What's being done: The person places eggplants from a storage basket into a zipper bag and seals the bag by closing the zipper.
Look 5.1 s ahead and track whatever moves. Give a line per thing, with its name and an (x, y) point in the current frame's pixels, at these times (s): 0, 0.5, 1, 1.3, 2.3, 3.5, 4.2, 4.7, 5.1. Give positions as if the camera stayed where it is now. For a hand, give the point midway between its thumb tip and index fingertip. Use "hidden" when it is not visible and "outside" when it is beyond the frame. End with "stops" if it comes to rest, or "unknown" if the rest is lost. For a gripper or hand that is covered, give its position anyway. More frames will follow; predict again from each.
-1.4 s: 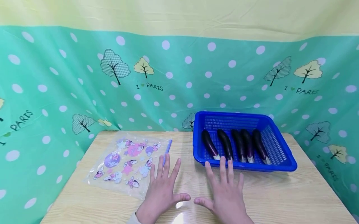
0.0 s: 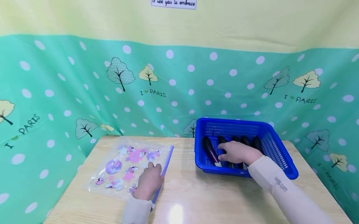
clear zipper bag with cartoon print: (129, 168) (129, 169) (128, 163) (128, 162) (123, 165) stops
dark purple eggplant: (210, 151) (209, 149) (212, 149) (216, 142) (214, 137) (169, 169) (161, 160) (157, 155) (156, 155)
left hand: (159, 174) (154, 175) (150, 165) (150, 163) (147, 171) (147, 167) unknown
right hand: (216, 155) (213, 159) (219, 161) (220, 145) (215, 136) (172, 172) (163, 163) (160, 161) (163, 157)

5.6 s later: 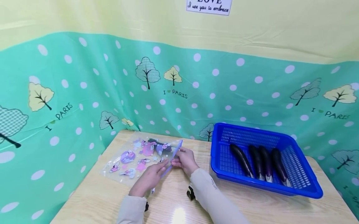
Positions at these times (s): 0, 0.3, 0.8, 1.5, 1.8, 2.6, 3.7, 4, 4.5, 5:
dark purple eggplant: (242, 159) (242, 159) (242, 159) (242, 159) (241, 159) (240, 157) (232, 141) (230, 139) (229, 140) (231, 136)
right hand: (172, 152) (170, 153) (172, 153) (173, 155) (196, 138) (242, 168) (240, 144) (233, 139) (232, 140) (236, 135)

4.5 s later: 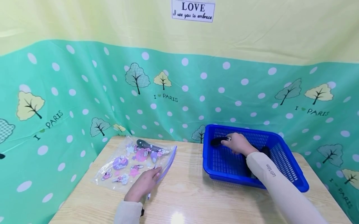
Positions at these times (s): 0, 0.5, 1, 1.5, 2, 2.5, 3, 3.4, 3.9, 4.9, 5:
dark purple eggplant: (220, 141) (222, 137) (224, 135) (199, 158) (176, 172) (170, 166) (164, 159) (158, 158) (154, 157) stops
right hand: (223, 140) (226, 135) (229, 136) (205, 160) (178, 173) (173, 165) (166, 160) (163, 162) (161, 162) (190, 146) (201, 141)

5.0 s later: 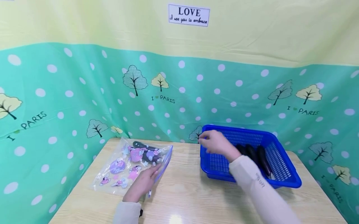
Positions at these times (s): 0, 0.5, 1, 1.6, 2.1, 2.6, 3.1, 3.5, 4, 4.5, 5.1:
dark purple eggplant: (242, 153) (240, 154) (238, 155) (221, 145) (218, 139) (218, 141) (225, 134) (220, 137) (197, 152) (178, 164) (164, 170)
left hand: (157, 169) (156, 169) (156, 169) (154, 168) (152, 164) (151, 167) (150, 169) (151, 168) (151, 166) stops
right hand: (197, 141) (238, 155) (240, 166) (227, 150) (221, 137) (221, 141) (228, 135) (224, 140) (203, 155) (183, 169) (166, 173)

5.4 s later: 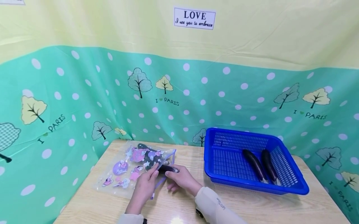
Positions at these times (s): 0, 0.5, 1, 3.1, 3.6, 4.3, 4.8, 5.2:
dark purple eggplant: (161, 168) (148, 166) (143, 165) stops
dark purple eggplant: (255, 165) (255, 165) (255, 165) (245, 159) (235, 152) (241, 150) (230, 147) (225, 146)
right hand: (162, 171) (152, 171) (153, 171) (246, 162) (239, 151) (242, 144) (232, 145) (227, 148)

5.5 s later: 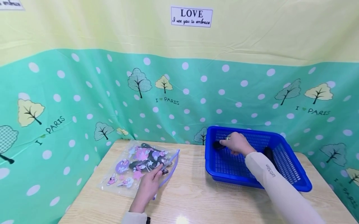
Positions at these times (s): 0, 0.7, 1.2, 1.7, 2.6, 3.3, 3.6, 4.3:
dark purple eggplant: (222, 143) (224, 138) (214, 144) (184, 171) (155, 173) (144, 174) (143, 176) (141, 177)
left hand: (159, 169) (159, 169) (158, 169) (158, 167) stops
right hand: (224, 145) (228, 138) (217, 148) (188, 174) (154, 176) (154, 178) (158, 175) (257, 161)

